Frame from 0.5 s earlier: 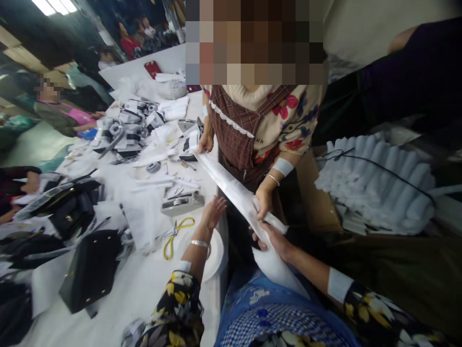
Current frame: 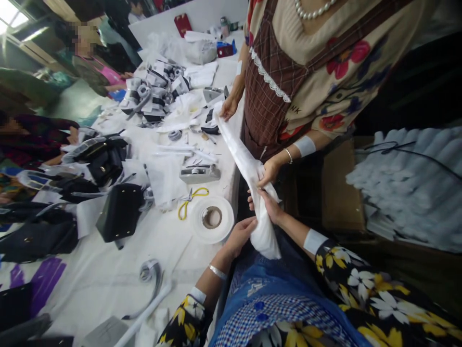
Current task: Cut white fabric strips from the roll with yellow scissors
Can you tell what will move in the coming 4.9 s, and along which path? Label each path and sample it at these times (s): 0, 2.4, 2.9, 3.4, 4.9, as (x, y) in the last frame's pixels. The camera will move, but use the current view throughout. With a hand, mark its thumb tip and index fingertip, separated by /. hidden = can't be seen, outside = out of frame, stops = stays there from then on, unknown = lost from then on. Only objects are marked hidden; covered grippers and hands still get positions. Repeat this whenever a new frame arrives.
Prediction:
yellow-handled scissors: (191, 200) (176, 209) (154, 212) (265, 260) (275, 195)
folded white fabric strip bundle: (254, 193) hidden hidden (248, 196) (237, 189)
right hand: (258, 190)/(250, 190) (175, 192)/(176, 189) (164, 204)/(164, 195) (255, 280)/(247, 249) (257, 199)/(257, 197)

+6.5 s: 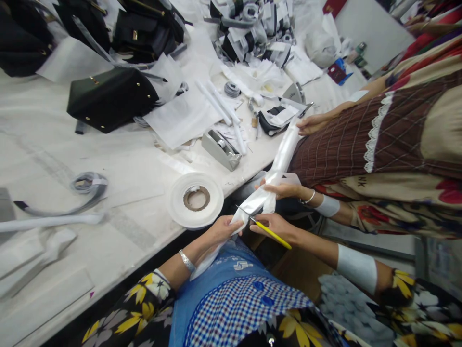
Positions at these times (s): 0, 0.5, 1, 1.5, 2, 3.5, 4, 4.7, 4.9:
yellow-handled scissors: (266, 229) (270, 234) (271, 241) (268, 255) (232, 261) (148, 220) (165, 185) (160, 223) (152, 229)
folded white fabric strip bundle: (244, 213) (242, 220) (239, 233) (218, 255) (122, 253) outside outside outside outside
left hand: (245, 222)/(241, 233) (247, 226)/(242, 237) (247, 231)/(242, 242) (238, 248)/(230, 257) (107, 234)/(147, 216) outside outside outside outside
right hand: (253, 231)/(258, 234) (254, 237)/(260, 239) (254, 241)/(259, 244) (252, 262)/(261, 264) (208, 285)/(221, 248) (135, 215)/(146, 218) (141, 182)/(158, 179) (144, 232)/(155, 220) (147, 237)/(147, 223)

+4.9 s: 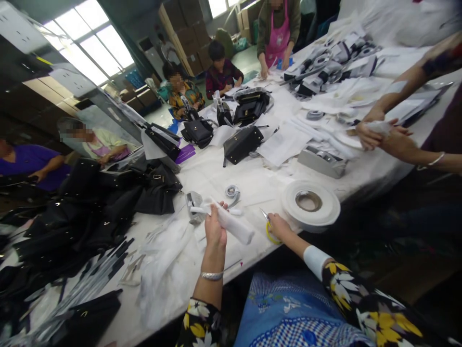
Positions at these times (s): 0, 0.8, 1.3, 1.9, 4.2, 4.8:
folded white fabric strip bundle: (231, 223) (311, 235) (334, 228) (352, 227) (251, 234) (251, 221)
left hand: (214, 204)/(216, 203) (303, 193)/(308, 196) (339, 193)/(342, 196) (354, 191)/(357, 193) (254, 216)/(254, 217) (247, 219)/(243, 211)
right hand: (271, 229)/(269, 220) (310, 242)/(301, 235) (337, 235)/(329, 236) (357, 228)/(347, 231) unknown

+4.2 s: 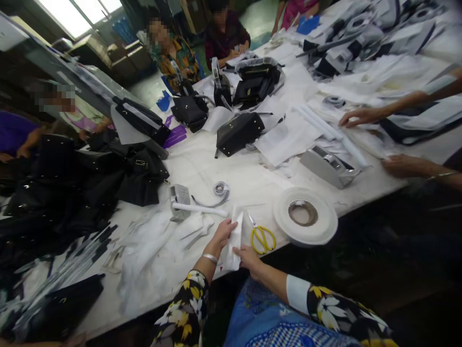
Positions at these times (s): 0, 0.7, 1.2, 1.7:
folded white fabric strip bundle: (233, 241) (236, 224) stops
left hand: (240, 222)/(239, 221) (232, 222)/(229, 212) stops

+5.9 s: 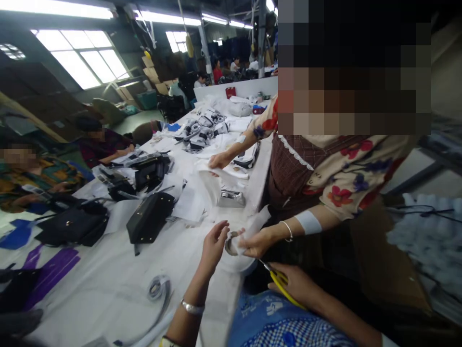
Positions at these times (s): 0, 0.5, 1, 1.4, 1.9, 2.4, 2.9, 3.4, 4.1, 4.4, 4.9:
yellow-handled scissors: (278, 281) (295, 284) (268, 291) (228, 285) (231, 279) (236, 282) stops
short white fabric strip: (253, 227) (224, 276) (133, 335) outside outside (194, 334) outside outside outside stops
left hand: (229, 226)/(228, 220) (221, 283)/(216, 274) outside/(126, 346) outside outside outside outside outside outside outside outside
right hand: (271, 287)/(266, 271) (271, 281)/(260, 274) (265, 297)/(250, 283) (227, 292)/(220, 279) (214, 319)/(214, 311) (186, 330)/(187, 319) (190, 326)/(191, 320) (182, 333)/(185, 323) outside/(165, 343) stops

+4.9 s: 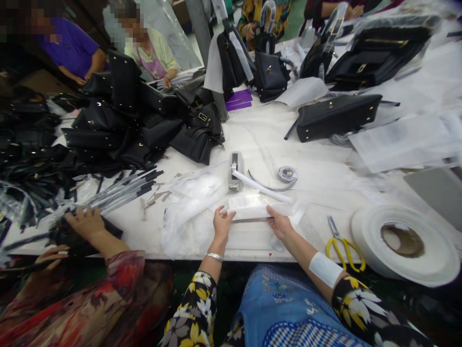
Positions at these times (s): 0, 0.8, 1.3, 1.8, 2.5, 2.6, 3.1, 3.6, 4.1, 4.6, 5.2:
yellow-handled scissors: (341, 248) (341, 248) (341, 248) (341, 248) (341, 248) (341, 248) (330, 246) (350, 278) (342, 255) (342, 257) (340, 262)
short white fabric strip: (249, 211) (251, 211) (260, 218) (323, 237) (335, 246) (333, 246) (324, 232) (324, 221) (323, 230) (325, 229) (318, 229)
left hand: (235, 211)/(225, 206) (237, 211)/(219, 204) (245, 217)/(241, 207) (316, 236)/(313, 234) (344, 247)/(329, 245) (341, 245)/(326, 242) (340, 231)/(326, 229) (340, 217)/(329, 218) (339, 224)/(328, 226) (338, 224)/(329, 226) (339, 224)/(325, 225)
right hand: (267, 207)/(272, 205) (269, 207)/(273, 207) (273, 216)/(276, 212) (325, 231)/(319, 228) (349, 242)/(341, 235) (359, 247)/(344, 240) (341, 256)/(344, 239) (347, 273)/(340, 257) (343, 249)/(327, 239) (343, 251)/(329, 239) (340, 255)/(327, 245)

